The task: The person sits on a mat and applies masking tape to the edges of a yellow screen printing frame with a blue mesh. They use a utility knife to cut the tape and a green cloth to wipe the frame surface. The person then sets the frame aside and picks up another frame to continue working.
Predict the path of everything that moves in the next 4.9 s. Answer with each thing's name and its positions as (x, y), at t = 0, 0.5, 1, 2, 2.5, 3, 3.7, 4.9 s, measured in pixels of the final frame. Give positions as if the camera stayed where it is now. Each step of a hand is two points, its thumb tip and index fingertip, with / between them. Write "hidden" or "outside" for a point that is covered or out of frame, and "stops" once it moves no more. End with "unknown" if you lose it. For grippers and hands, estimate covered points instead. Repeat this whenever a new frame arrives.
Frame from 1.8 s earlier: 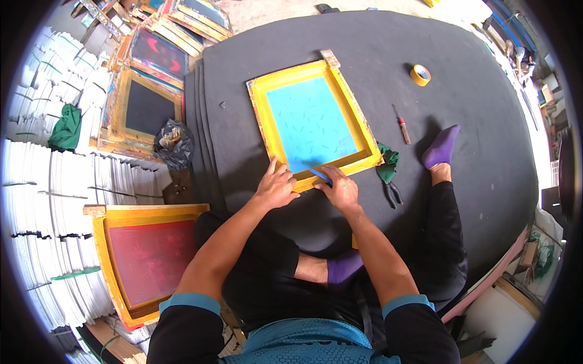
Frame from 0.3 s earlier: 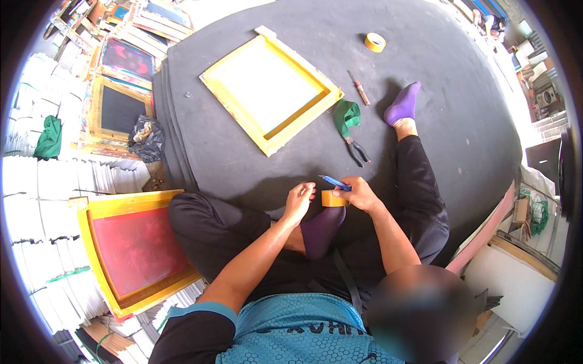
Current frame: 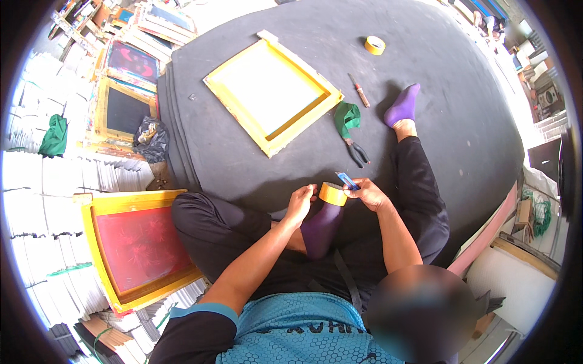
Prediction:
blue utility knife: (348, 181) (351, 173) (347, 175) (344, 182) (341, 180) (340, 178) (340, 183) (337, 187)
left hand: (311, 186)/(316, 185) (323, 190)/(323, 176) (328, 202)/(327, 183) (329, 202)/(328, 183) (331, 199)/(328, 181) (339, 195)/(331, 192) (328, 192)/(322, 193) (315, 192)/(312, 194)
right hand: (344, 193)/(343, 190) (346, 177)/(347, 174) (343, 183)/(346, 185) (341, 192)/(341, 187) (340, 191)/(342, 189) (338, 190)/(340, 189) (338, 190)/(343, 189) (334, 190)/(339, 187)

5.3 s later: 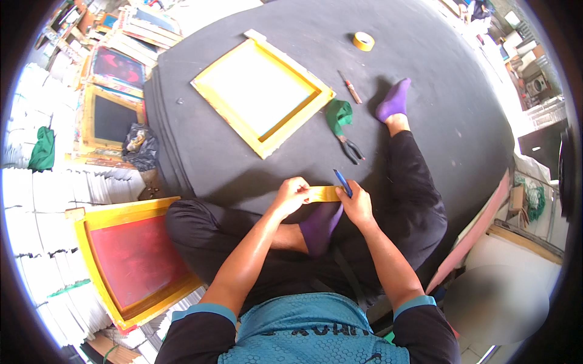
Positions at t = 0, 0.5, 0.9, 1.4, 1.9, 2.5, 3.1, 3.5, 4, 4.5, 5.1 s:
blue utility knife: (343, 183) (344, 184) (328, 205) (329, 200) (340, 178) (330, 205) (320, 203) (304, 172) (288, 158) (286, 136) (284, 141)
short strip of yellow tape: hidden hidden hidden hidden hidden hidden (297, 191) (289, 188) (277, 170) (271, 151) (269, 149)
left hand: (312, 191)/(308, 192) (310, 191)/(308, 192) (308, 191)/(304, 192) (307, 193)/(304, 194) (310, 194)/(306, 195) (308, 193)/(305, 194) (295, 188)/(291, 191) (287, 188)/(281, 187) (273, 174)/(270, 168) (268, 153)/(269, 155) (263, 150)/(263, 152)
right hand: (340, 189)/(346, 184) (343, 195)/(348, 185) (330, 218)/(334, 200) (330, 211)/(334, 194) (336, 181)/(343, 184) (332, 214)/(332, 199) (328, 212)/(327, 198) (297, 186)/(304, 179) (282, 168)/(289, 167) (276, 147)/(280, 150) (274, 148)/(278, 150)

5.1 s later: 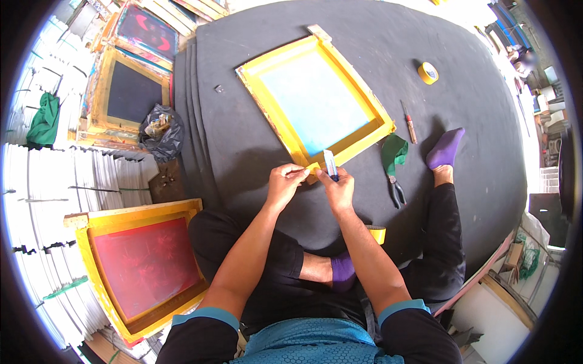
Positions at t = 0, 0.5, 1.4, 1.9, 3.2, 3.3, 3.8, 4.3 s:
blue utility knife: (331, 166) (334, 163) (336, 163) (334, 160) (323, 163) stops

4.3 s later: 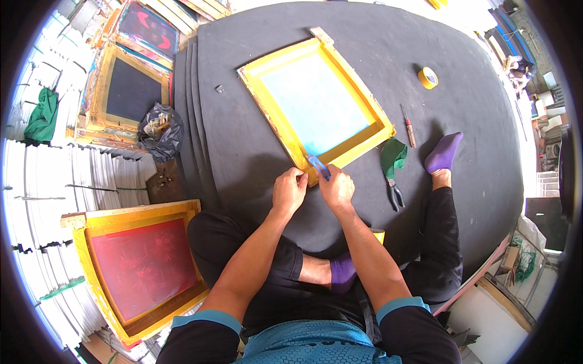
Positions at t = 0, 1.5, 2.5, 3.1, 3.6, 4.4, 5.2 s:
blue utility knife: (319, 167) (332, 171) (321, 174) (323, 160) (345, 188) (364, 197) (345, 179)
left hand: (306, 173)/(301, 174) (316, 176)/(303, 176) (313, 168)/(302, 177) (313, 169)/(304, 173) (315, 183)/(309, 164) (309, 162)/(303, 155) (282, 151)/(284, 135)
right hand: (319, 172)/(326, 173) (322, 173)/(343, 173) (326, 183)/(323, 172) (326, 171)/(327, 160) (350, 199)/(351, 188) (365, 207)/(371, 194) (340, 189)/(346, 180)

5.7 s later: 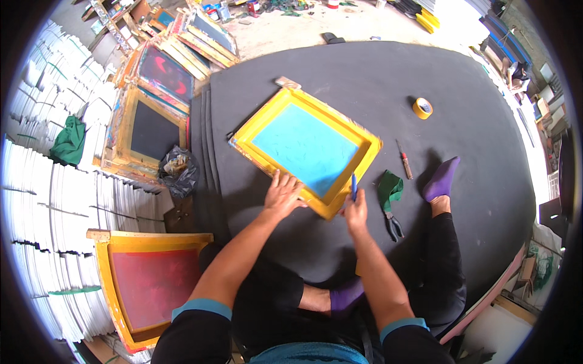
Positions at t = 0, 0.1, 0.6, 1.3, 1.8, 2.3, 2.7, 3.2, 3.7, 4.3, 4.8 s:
yellow screen printing frame with blue mesh: (305, 147) (299, 147) (301, 151) (310, 160) (323, 158) stops
blue utility knife: (354, 187) (354, 177) (313, 195) (373, 187) (398, 203) (375, 247) (380, 246) (372, 253) stops
roll of yellow tape: (358, 268) (358, 268) (358, 268) (358, 268) (358, 268) (371, 266) (374, 267) (374, 267) (375, 268) (377, 271) (370, 268)
green cloth: (390, 188) (390, 188) (390, 188) (388, 185) (401, 183) stops
left hand: (306, 204)/(301, 182) (319, 203)/(311, 182) (270, 190)/(262, 172) (311, 223)/(303, 211) (341, 213)/(331, 205) (346, 261)/(349, 249) (353, 264)/(360, 244) (354, 264)/(360, 245) (355, 265)/(362, 245) (367, 261)/(361, 257) (357, 257)/(353, 256)
right hand: (348, 196)/(350, 190) (353, 187)/(355, 179) (318, 203)/(320, 194) (369, 192)/(372, 188) (392, 212)/(394, 209) (372, 256)/(374, 252) (377, 255)/(378, 251) (374, 260)/(377, 253) (374, 260)/(376, 255) (370, 259)/(372, 257) (369, 259)/(374, 255)

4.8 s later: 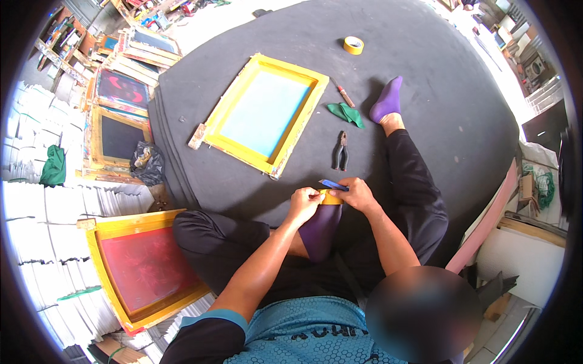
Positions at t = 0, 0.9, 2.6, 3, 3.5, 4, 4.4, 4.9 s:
blue utility knife: (334, 186) (332, 192) (318, 208) (316, 204) (325, 193) (295, 184) (290, 170) (293, 159)
short strip of yellow tape: hidden hidden hidden hidden (300, 199) (290, 196) (283, 178) (283, 174)
left hand: (323, 195)/(320, 196) (309, 203)/(308, 204) (307, 205)/(305, 207) (307, 203)/(304, 205) (297, 200)/(293, 201) (289, 198)/(283, 197) (279, 182)/(279, 178) (281, 179)/(281, 179)
right hand: (333, 193)/(339, 189) (327, 197)/(335, 193) (324, 221)/(323, 206) (323, 217)/(321, 202) (318, 206)/(324, 198) (291, 193)/(297, 188) (287, 178)/(294, 176) (285, 169)/(291, 172)

